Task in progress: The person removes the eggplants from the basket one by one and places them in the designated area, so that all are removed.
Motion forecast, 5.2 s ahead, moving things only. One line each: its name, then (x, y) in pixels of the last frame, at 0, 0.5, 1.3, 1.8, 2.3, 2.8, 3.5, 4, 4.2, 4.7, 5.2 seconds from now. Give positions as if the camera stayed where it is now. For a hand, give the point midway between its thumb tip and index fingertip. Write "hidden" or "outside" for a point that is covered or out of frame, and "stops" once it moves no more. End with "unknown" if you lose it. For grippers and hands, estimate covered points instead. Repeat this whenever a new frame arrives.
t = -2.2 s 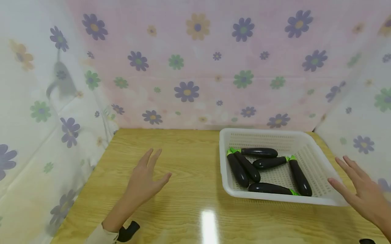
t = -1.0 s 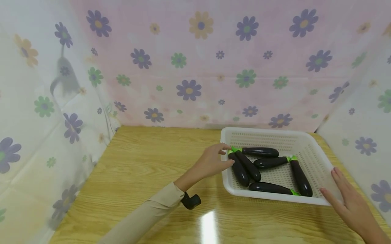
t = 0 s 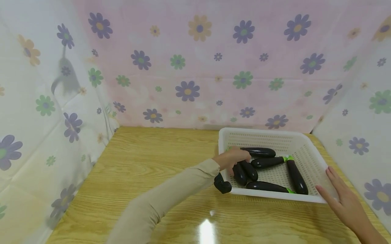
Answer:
dark purple eggplant with green stem: (239, 173) (242, 175) (245, 175) (246, 174) (250, 162) (243, 145) (216, 132) (212, 135) (211, 136) (208, 141) (205, 146)
left hand: (252, 159) (247, 164) (248, 161) (247, 159) (254, 151) (248, 140) (222, 132) (217, 135) (217, 136) (213, 141) (211, 147)

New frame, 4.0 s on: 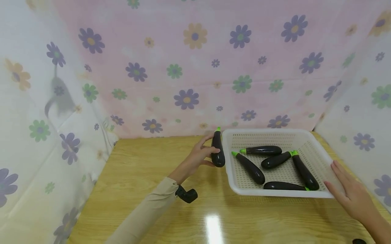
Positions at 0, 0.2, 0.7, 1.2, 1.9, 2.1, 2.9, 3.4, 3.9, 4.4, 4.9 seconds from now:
dark purple eggplant with green stem: (218, 148) (217, 150) (213, 155) (211, 161) (211, 166) (211, 167) (212, 169) (219, 171) stops
left hand: (220, 142) (219, 143) (216, 148) (214, 154) (214, 159) (214, 160) (211, 154) (222, 144) (235, 141) (247, 142) (257, 148)

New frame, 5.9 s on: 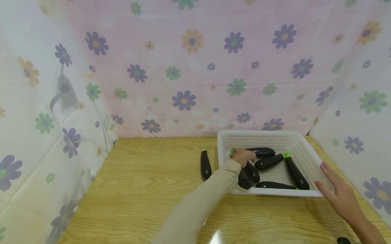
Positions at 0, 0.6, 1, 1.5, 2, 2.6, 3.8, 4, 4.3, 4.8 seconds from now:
dark purple eggplant with green stem: (250, 170) (253, 169) (257, 166) (255, 157) (251, 159) (241, 159) (214, 155) (210, 155) (206, 154) (198, 158)
left hand: (249, 157) (248, 157) (250, 151) (250, 144) (253, 145) (245, 146) (217, 144) (214, 144) (209, 145) (202, 148)

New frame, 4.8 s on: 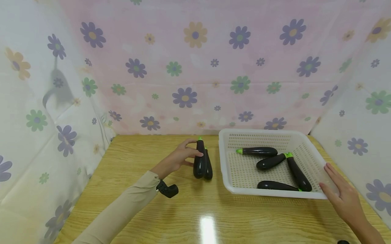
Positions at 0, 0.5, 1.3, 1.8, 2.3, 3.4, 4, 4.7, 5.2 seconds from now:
dark purple eggplant with green stem: (200, 159) (196, 161) (193, 163) stops
left hand: (204, 148) (200, 150) (197, 152) (197, 153) (195, 152) (215, 146) (237, 142) (256, 141) (266, 146)

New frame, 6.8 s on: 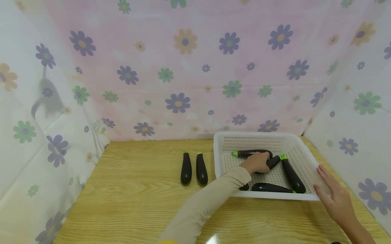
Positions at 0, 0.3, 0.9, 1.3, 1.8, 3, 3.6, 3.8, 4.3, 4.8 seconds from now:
dark purple eggplant with green stem: (268, 164) (268, 164) (269, 162) (269, 159) (261, 153) (238, 156) (229, 156) (226, 159) (218, 160) (206, 161)
left hand: (273, 166) (273, 165) (275, 164) (274, 160) (267, 153) (244, 154) (234, 154) (230, 156) (221, 157) (210, 158)

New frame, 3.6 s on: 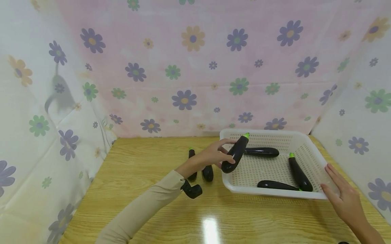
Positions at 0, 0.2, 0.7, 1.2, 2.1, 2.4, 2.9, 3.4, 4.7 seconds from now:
dark purple eggplant with green stem: (235, 154) (232, 157) (224, 157) (212, 158) (195, 157) (191, 158) (184, 159) (180, 160) (175, 166)
left hand: (241, 151) (237, 153) (227, 154) (216, 155) (197, 153) (193, 154) (186, 156) (182, 157) (177, 164)

